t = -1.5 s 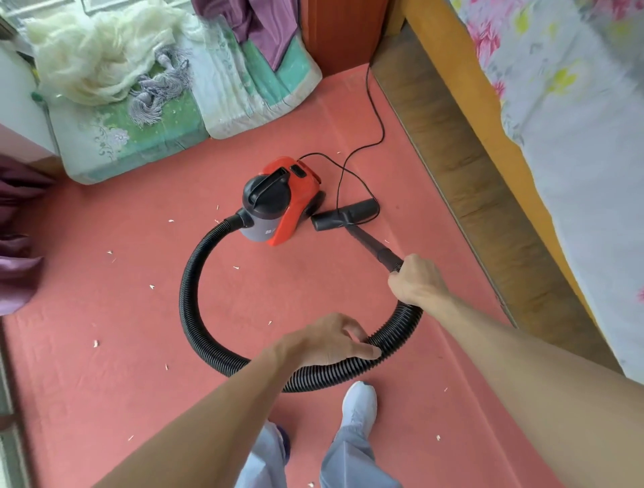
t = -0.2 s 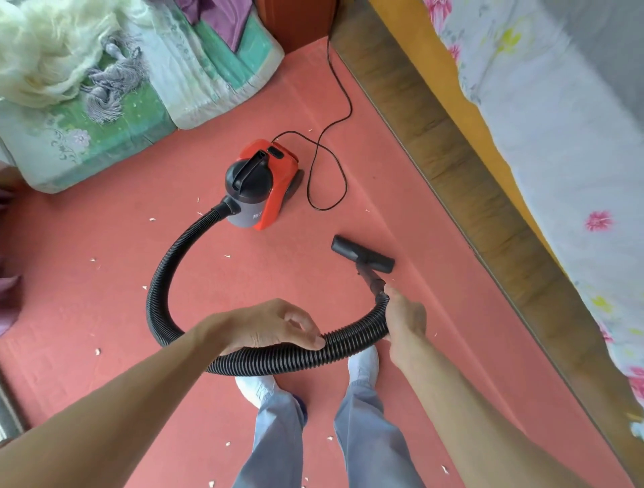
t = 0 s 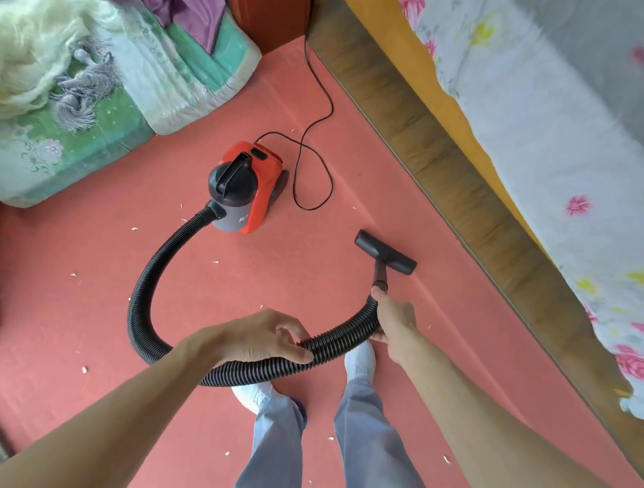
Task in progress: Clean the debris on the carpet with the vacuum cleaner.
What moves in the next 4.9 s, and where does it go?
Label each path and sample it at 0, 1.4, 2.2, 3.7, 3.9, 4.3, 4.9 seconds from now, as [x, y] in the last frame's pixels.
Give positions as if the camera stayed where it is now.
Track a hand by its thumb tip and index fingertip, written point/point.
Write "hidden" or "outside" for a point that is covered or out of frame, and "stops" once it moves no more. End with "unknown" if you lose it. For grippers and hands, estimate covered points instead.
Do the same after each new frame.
black vacuum hose with wand and floor nozzle: [362, 324] [346, 284] [271, 361] outside outside outside outside
left hand: [315, 354]/[314, 348] [322, 316]/[308, 339] [213, 405]/[206, 407] outside outside outside outside
right hand: [370, 291]/[374, 308] [352, 261]/[350, 270] [283, 336]/[281, 347] [49, 436]/[30, 450] [31, 450]/outside [73, 466]/[44, 483] [101, 474]/[82, 487]

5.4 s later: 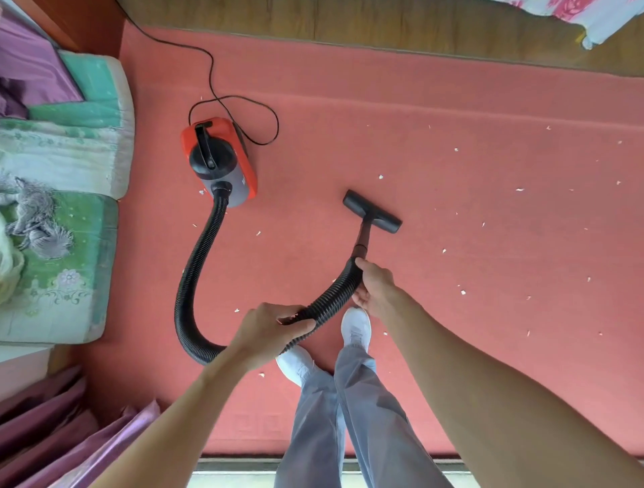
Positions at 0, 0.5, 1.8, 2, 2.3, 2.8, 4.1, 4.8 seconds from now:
black vacuum hose with wand and floor nozzle: [346, 282] [354, 259] [392, 127] [376, 133] [356, 134] [350, 140] [198, 318] [228, 334]
left hand: [314, 320]/[321, 318] [321, 293]/[328, 286] [388, 142]/[386, 150] [364, 143]/[362, 156] [332, 147]/[333, 157] [328, 142]/[326, 160] [138, 312]/[133, 315] [183, 325]/[158, 334]
right hand: [352, 262]/[351, 269] [360, 240]/[360, 248] [390, 118]/[391, 127] [375, 128]/[378, 139] [358, 134]/[360, 146] [352, 139]/[354, 150] [233, 304]/[230, 312] [270, 319]/[265, 328]

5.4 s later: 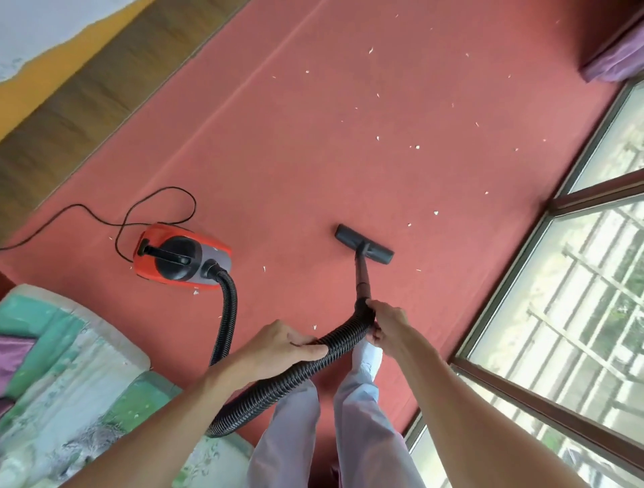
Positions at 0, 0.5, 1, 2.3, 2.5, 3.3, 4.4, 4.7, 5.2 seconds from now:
black vacuum hose with wand and floor nozzle: [352, 330] [344, 337] [348, 309] [321, 341] [295, 370] [287, 358] [370, 354] [348, 343] [230, 377]
left hand: [329, 345]/[327, 351] [318, 363]/[308, 376] [336, 353]/[332, 362] unknown
right hand: [363, 304]/[369, 315] [347, 316]/[353, 326] [348, 287]/[352, 298] [313, 320]/[320, 331] [291, 341]/[299, 350] [286, 327]/[292, 333] [378, 334]/[378, 346] [362, 328]/[361, 339] [258, 366]/[253, 379]

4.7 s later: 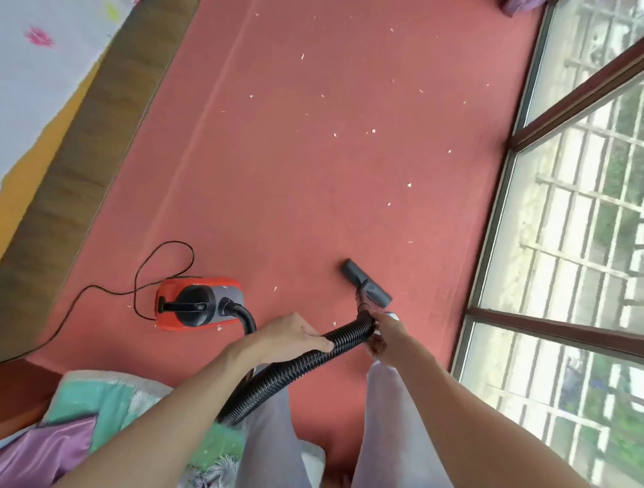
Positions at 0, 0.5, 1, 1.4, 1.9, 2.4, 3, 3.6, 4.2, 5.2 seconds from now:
black vacuum hose with wand and floor nozzle: [354, 332] [269, 391] [272, 383] [283, 391] [320, 394] [347, 396] [361, 385] [342, 332] [334, 310] [332, 373]
left hand: [333, 344]/[315, 357] [236, 394]/[217, 400] [237, 387]/[217, 389] [254, 392]/[228, 395] [301, 387]/[297, 387] [329, 399]/[319, 402] [343, 388]/[319, 385] [322, 355]/[313, 362] [348, 359]/[358, 360] [344, 421]/[351, 419]
right hand: [365, 315]/[367, 325] [290, 375]/[289, 386] [291, 373]/[288, 380] [305, 378]/[300, 385] [338, 386]/[335, 390] [362, 390]/[360, 394] [374, 377]/[370, 380] [351, 308]/[346, 316] [312, 294]/[320, 292] [315, 354]/[324, 353]

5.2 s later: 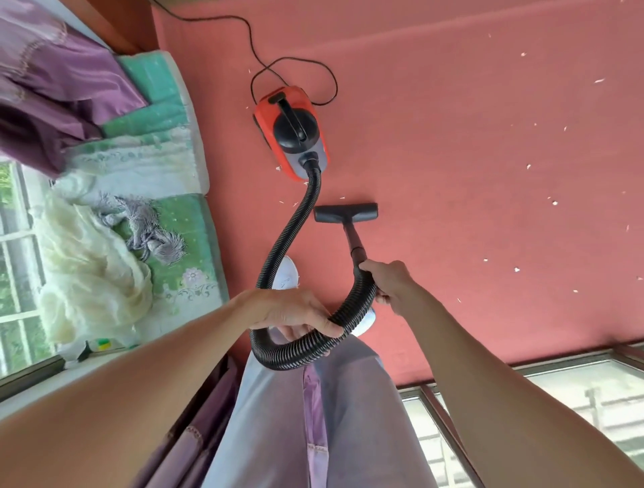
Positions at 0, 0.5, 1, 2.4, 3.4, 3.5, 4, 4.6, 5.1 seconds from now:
black vacuum hose with wand and floor nozzle: [360, 295] [347, 285] [374, 266] [479, 344] [530, 299] [536, 297] [576, 308] [627, 298] outside
red and gray vacuum canister: [292, 132] [292, 132] [292, 132] [292, 132] [292, 132] [292, 132] [292, 132] [500, 145] [529, 114]
left hand: [341, 333]/[338, 337] [332, 318]/[325, 327] [359, 284]/[342, 297] [481, 354]/[456, 352] [534, 301]/[499, 305] [537, 294]/[501, 296] [597, 309]/[561, 308] outside/[611, 293] outside/[643, 260]
right hand: [359, 268]/[362, 276] [347, 264]/[352, 271] [378, 239]/[380, 247] [486, 332]/[475, 338] [535, 288]/[523, 294] [536, 292]/[526, 295] [573, 304]/[564, 309] [622, 298]/[607, 301] [643, 273]/[638, 277]

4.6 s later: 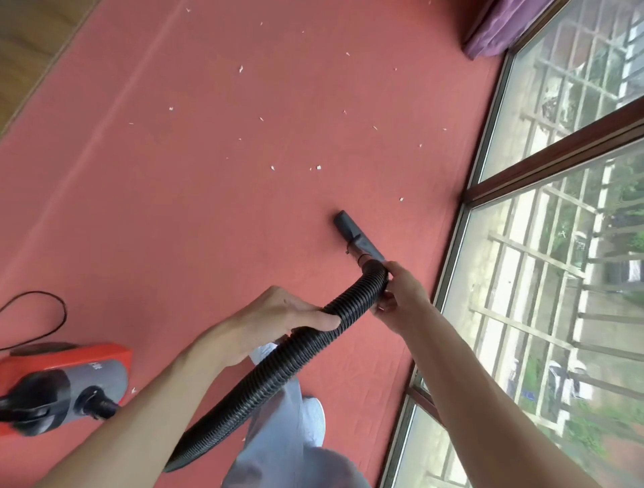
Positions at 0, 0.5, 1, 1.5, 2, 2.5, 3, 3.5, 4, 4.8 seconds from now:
black vacuum hose with wand and floor nozzle: [364, 290] [359, 231] [425, 169] [454, 125] [452, 114] [456, 107] [431, 116] [380, 147] [373, 160] [387, 125]
red and gray vacuum canister: [58, 387] [57, 318] [197, 239] [276, 175] [158, 317] stops
left hand: [338, 320]/[334, 334] [336, 246]/[331, 261] [422, 180]/[419, 186] [466, 129]/[459, 145] [461, 113]/[452, 133] [458, 110]/[452, 126] [439, 120]/[432, 142] [378, 147]/[385, 168] [373, 164]/[380, 188] [393, 137]/[395, 166]
right hand: [377, 265]/[373, 278] [371, 220]/[371, 229] [426, 164]/[432, 166] [447, 120]/[452, 128] [448, 107]/[449, 120] [457, 99]/[456, 109] [430, 108]/[419, 126] [377, 140]/[380, 155] [367, 147]/[372, 162] [378, 117]/[382, 133]

